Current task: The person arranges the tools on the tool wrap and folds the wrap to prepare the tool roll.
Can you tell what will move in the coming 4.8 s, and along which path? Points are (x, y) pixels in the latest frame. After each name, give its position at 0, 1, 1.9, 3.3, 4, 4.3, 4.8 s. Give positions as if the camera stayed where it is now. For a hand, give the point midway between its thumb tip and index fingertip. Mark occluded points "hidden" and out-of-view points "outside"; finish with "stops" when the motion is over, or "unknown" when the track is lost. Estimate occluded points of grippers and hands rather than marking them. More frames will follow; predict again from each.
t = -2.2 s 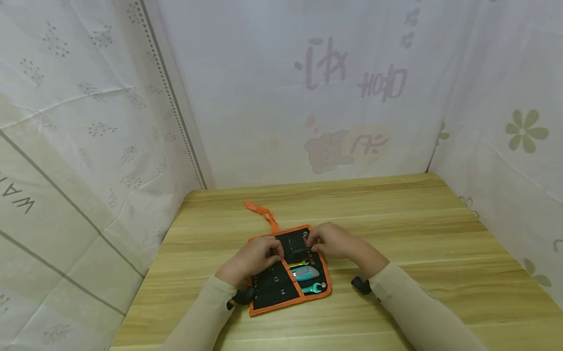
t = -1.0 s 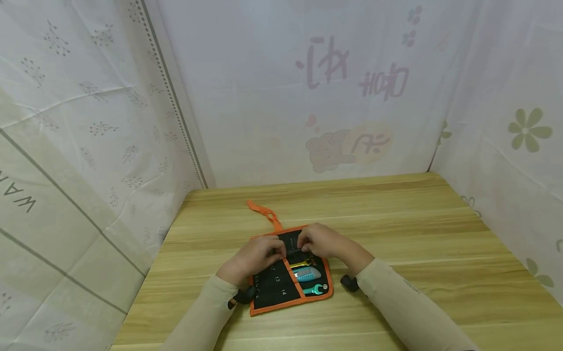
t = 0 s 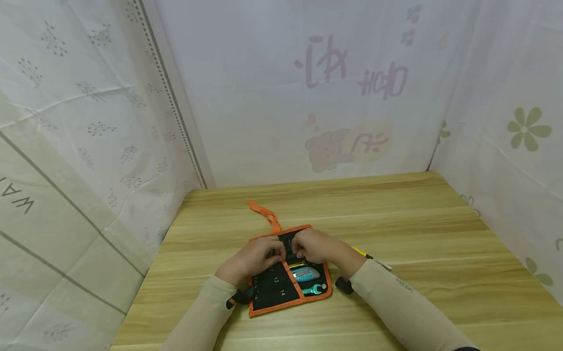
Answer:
left hand: (276, 262) (277, 261) (260, 265) stops
right hand: (290, 257) (296, 255) (305, 254) (285, 258) (280, 260) (279, 261) (285, 258)

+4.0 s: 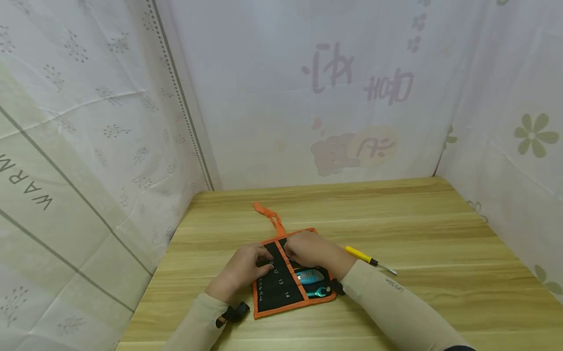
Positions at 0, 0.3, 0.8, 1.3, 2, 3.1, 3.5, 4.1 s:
left hand: (266, 266) (267, 266) (266, 266) (267, 264) (268, 261) (275, 256) stops
right hand: (284, 262) (284, 262) (289, 260) (309, 254) (355, 249) (376, 267) stops

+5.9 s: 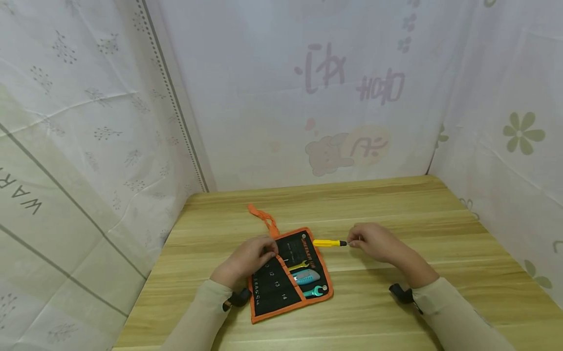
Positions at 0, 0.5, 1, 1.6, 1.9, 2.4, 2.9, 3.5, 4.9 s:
yellow-handled screwdriver: (336, 243) (326, 242) (316, 242) (309, 245) (306, 246) (301, 247) (300, 248) (298, 251) (294, 252)
right hand: (344, 246) (333, 243) (323, 241) (316, 243) (313, 244) (309, 245) (304, 245) (306, 247) (296, 251)

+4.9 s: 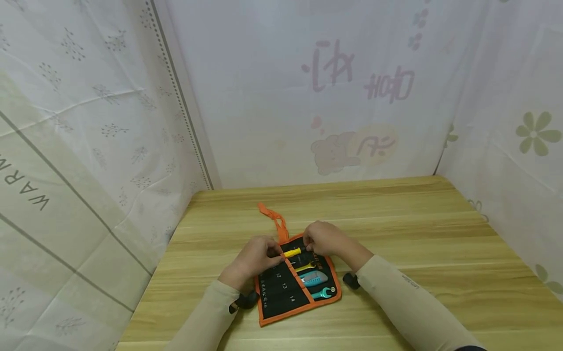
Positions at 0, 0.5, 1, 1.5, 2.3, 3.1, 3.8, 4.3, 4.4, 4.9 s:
left hand: (277, 260) (277, 260) (277, 260) (277, 260) (276, 260) (276, 261) (278, 259) (276, 259) (275, 260) (270, 275)
right hand: (300, 251) (295, 254) (300, 251) (308, 249) (300, 251) (297, 254) (296, 250) (300, 258) (301, 261) (309, 272)

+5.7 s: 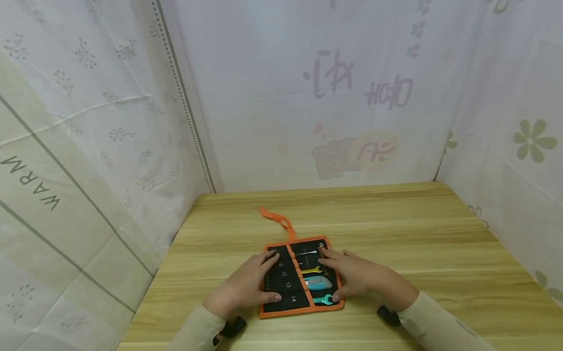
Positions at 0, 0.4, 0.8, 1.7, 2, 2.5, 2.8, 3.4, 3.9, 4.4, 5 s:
black tool wrap with orange trim: (301, 278) (306, 274) (311, 267) (312, 264) stops
yellow-handled screwdriver: (304, 253) (310, 250) (316, 246) stops
left hand: (273, 277) (280, 271) (285, 266) (287, 264) (284, 276) (280, 286) (282, 289) (277, 289) (277, 276) (278, 274) (280, 279)
right hand: (318, 281) (326, 279) (330, 273) (329, 271) (330, 283) (334, 292) (332, 289) (335, 288) (334, 277) (334, 280) (332, 287)

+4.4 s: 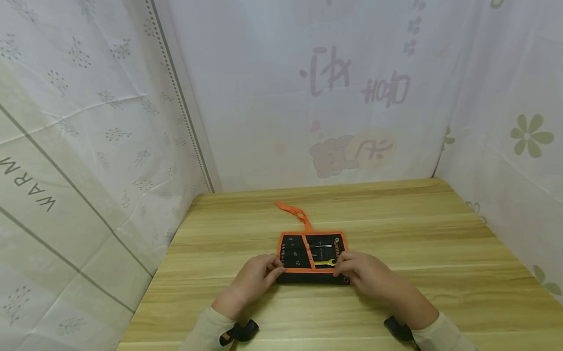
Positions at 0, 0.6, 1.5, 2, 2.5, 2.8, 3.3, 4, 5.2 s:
black tool wrap with orange trim: (313, 259) (313, 259) (313, 259) (315, 261) (314, 264) (316, 270) stops
yellow-handled screwdriver: (319, 246) (319, 246) (320, 248) (322, 252) (322, 257) (324, 266) (325, 269) (325, 269) hidden

